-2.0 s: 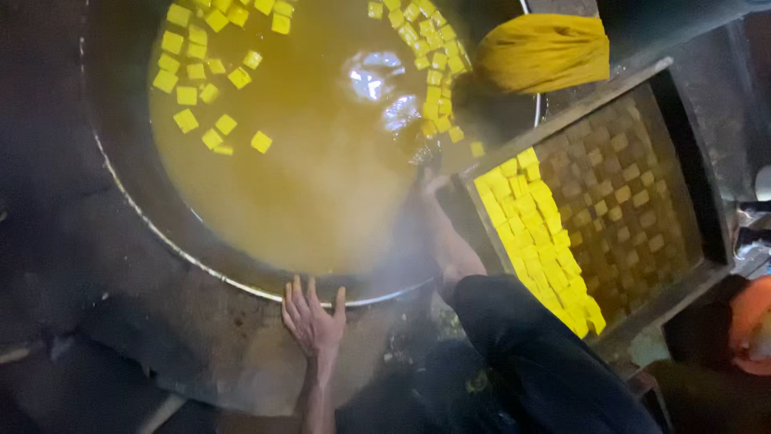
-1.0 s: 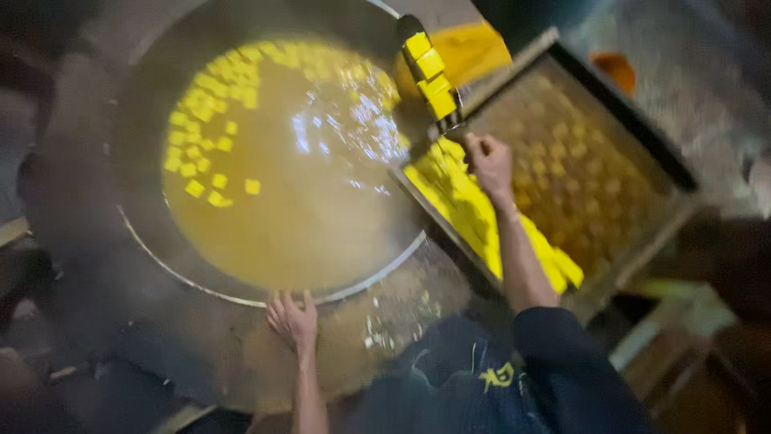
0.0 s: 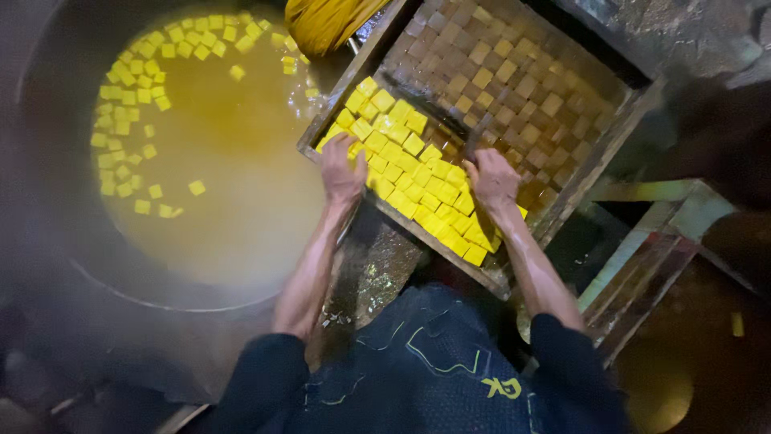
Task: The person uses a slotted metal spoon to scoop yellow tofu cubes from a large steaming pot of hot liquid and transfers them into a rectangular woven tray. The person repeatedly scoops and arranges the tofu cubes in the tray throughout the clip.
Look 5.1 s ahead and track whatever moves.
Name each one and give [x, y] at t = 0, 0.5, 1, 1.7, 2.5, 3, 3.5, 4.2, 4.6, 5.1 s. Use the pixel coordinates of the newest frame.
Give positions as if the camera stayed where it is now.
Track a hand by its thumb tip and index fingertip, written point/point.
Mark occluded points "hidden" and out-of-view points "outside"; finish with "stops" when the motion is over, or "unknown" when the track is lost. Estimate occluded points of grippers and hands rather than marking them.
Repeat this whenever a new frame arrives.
slotted metal spoon: [436, 118] [504, 142] [373, 80] [238, 212] [142, 182] [209, 107] [106, 90] [435, 137] [477, 139] [541, 173]
scoopful of yellow tofu cubes: hidden hidden hidden hidden [123, 176] [203, 105] [95, 83] [432, 130] [466, 161] [466, 161]
left hand: [362, 152]/[353, 138] [421, 119]/[417, 99] [332, 325]/[335, 328] [216, 279]/[188, 280] [234, 285]/[216, 289] [249, 287]/[230, 291] [246, 286]/[228, 291] [240, 288]/[224, 284] [321, 219]/[307, 206] [426, 168]/[424, 150]
right hand: [468, 164]/[480, 159] [526, 195]/[538, 195] [423, 146]/[428, 142] [266, 212]/[287, 213] [182, 192]/[197, 196] [216, 116]/[240, 112] [148, 110]/[168, 118] [476, 181]/[484, 176] [511, 197]/[522, 190] [560, 230]/[571, 228]

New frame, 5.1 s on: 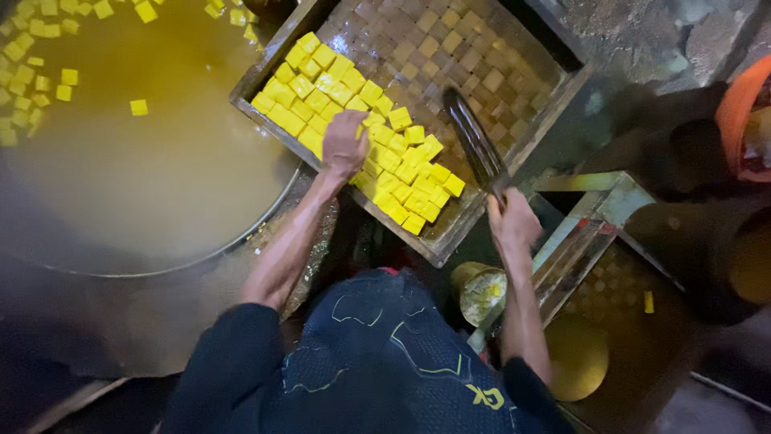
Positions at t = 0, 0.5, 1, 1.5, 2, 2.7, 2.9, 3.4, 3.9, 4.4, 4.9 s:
slotted metal spoon: [475, 142] [461, 152] [521, 175] [321, 117] [248, 105] [248, 46] [228, 33] [188, 63] outside outside [424, 95]
scoopful of yellow tofu cubes: hidden hidden hidden hidden hidden [237, 10] [220, 11] [188, 64] outside outside [413, 80]
left hand: [367, 131]/[366, 113] [406, 122]/[415, 102] [427, 151]/[426, 129] [179, 219]/[152, 216] [194, 245]/[171, 245] [206, 254]/[188, 253] [206, 252]/[187, 251] [214, 252]/[195, 253] [213, 253]/[192, 255] [198, 246]/[179, 248] [201, 249]/[182, 242]
right hand: [488, 197]/[499, 196] [486, 211]/[497, 206] [516, 242]/[519, 240] [336, 143]/[339, 139] [241, 121]/[254, 138] [233, 54]/[254, 68] [229, 69]/[251, 80] [204, 88]/[227, 95] [160, 21]/[182, 32] [179, 44]/[197, 66] [463, 150]/[473, 148]

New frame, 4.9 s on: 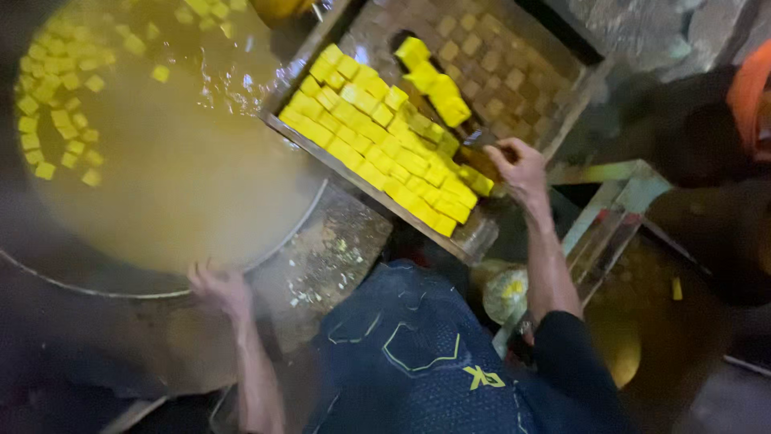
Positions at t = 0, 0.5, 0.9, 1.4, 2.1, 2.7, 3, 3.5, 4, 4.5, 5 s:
slotted metal spoon: [443, 96] [510, 171] [539, 153] [565, 203] [622, 169] [603, 162] [546, 126] [266, 152] [203, 124] [177, 32] [144, 47]
scoopful of yellow tofu cubes: [434, 82] [498, 163] [483, 176] [482, 178] [475, 166] [504, 160] [504, 160] hidden hidden hidden hidden
scoopful of yellow tofu cubes: hidden hidden hidden hidden hidden hidden hidden hidden hidden [157, 3] [149, 53]
left hand: [227, 264]/[208, 259] [318, 205]/[306, 193] [453, 177]/[453, 161] [496, 170]/[500, 159] [489, 196]/[508, 185] [550, 120]/[562, 97] [387, 149]/[390, 101] [209, 261]/[166, 260] [227, 262]/[206, 263] [245, 273]/[228, 275] [235, 267]/[218, 271]
right hand: [487, 149]/[495, 146] [554, 209]/[570, 207] [567, 209]/[580, 209] [571, 255]/[570, 258] [606, 239]/[599, 242] [589, 225]/[581, 232] [547, 199]/[542, 199] [332, 202]/[340, 200] [220, 142]/[237, 158] [173, 42]/[212, 52] [180, 79]/[198, 90]

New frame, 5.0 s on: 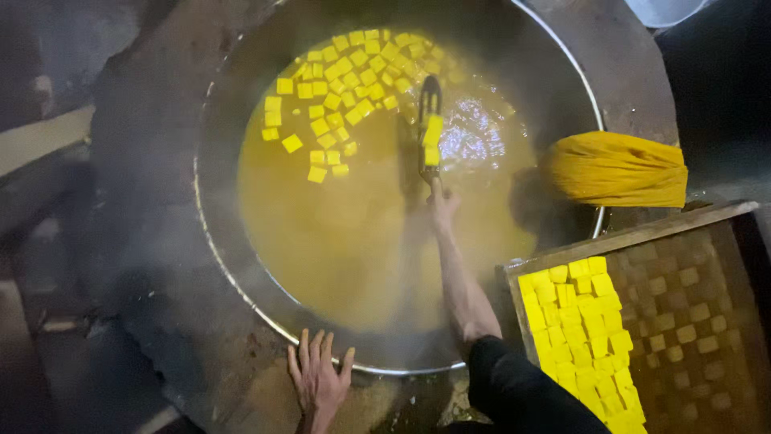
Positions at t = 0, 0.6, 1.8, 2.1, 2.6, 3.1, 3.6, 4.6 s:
slotted metal spoon: [430, 130] [377, 108] [652, 335] [649, 322] [688, 417] [673, 424] [661, 396] [720, 407]
scoopful of yellow tofu cubes: [432, 140] [374, 103] [661, 336] [630, 314] [631, 327] [628, 337] [612, 332] hidden
single yellow tofu cube: hidden hidden [711, 370] outside outside outside outside [768, 387]
left hand: [349, 352]/[327, 336] [350, 353]/[330, 337] [539, 359]/[546, 338] [539, 351]/[543, 334] [606, 319]/[623, 303] [616, 328]/[636, 314] [580, 309]/[586, 293] [554, 340]/[559, 329]
right hand: [433, 171]/[432, 181] [388, 137]/[401, 143] [658, 396]/[662, 399] [636, 378]/[650, 383] outside outside outside outside

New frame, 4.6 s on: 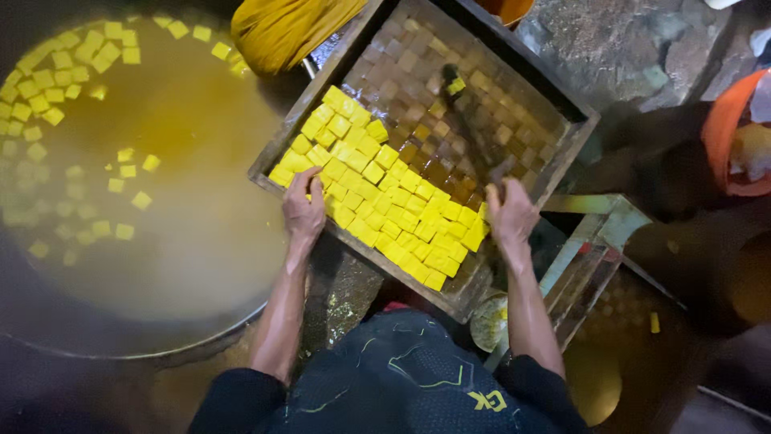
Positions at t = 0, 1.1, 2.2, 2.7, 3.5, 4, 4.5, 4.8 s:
slotted metal spoon: [472, 125] [469, 186] [322, 128] [206, 192] [42, 127] [96, 105] [308, 130] [458, 181]
scoopful of yellow tofu cubes: hidden hidden hidden hidden [41, 102] [85, 74] [282, 102] [437, 162]
left hand: [317, 179]/[318, 169] [394, 145]/[397, 122] [184, 262]/[160, 260] [194, 292]/[163, 296] [213, 298]/[187, 300] [212, 296]/[191, 298] [200, 304]/[182, 307] [242, 289]/[230, 285]
right hand: [489, 186]/[499, 184] [489, 243]/[501, 239] [370, 200]/[374, 198] [222, 204]/[242, 196] [36, 142]/[73, 142] [139, 135]/[158, 142] [367, 171]/[374, 171] [503, 221]/[511, 216]

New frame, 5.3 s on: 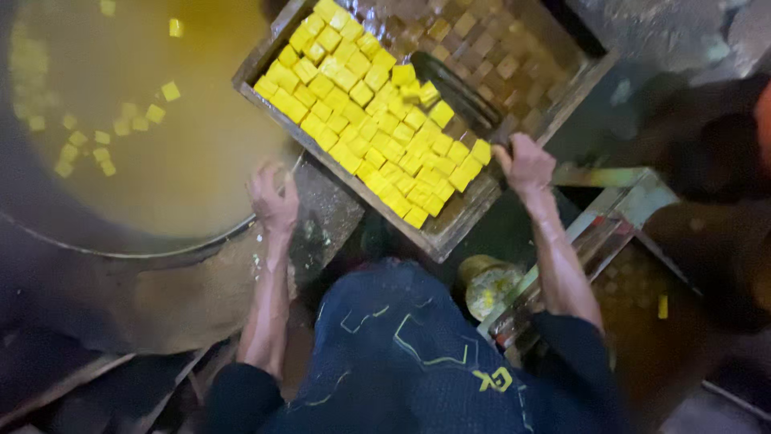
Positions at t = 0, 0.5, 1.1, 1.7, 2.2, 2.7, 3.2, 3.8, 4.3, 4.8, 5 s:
slotted metal spoon: [460, 99] [490, 118] [503, 161] [425, 43] [207, 119] [63, 70] [255, 48] [509, 134] [516, 168] [456, 81] [269, 61]
scoopful of yellow tofu cubes: hidden hidden hidden hidden [126, 92] [62, 61] [256, 38] [463, 135] [457, 141] hidden hidden
left hand: [289, 176]/[280, 165] [403, 108]/[412, 85] [418, 110]/[448, 84] [201, 215]/[187, 202] [220, 213]/[203, 212] [225, 219]/[215, 219] [216, 228]/[205, 232] [278, 161]/[272, 152] [456, 122]/[457, 96] [292, 164]/[283, 152] [182, 202]/[159, 198]
right hand: [493, 149]/[510, 146] [514, 176]/[527, 172] [535, 208]/[551, 205] [448, 128]/[456, 118] [226, 128]/[248, 126] [108, 95]/[128, 104] [328, 105]/[335, 106] [535, 187]/[552, 185] [549, 213]/[564, 211] [470, 151]/[472, 154] [332, 137]/[335, 135]

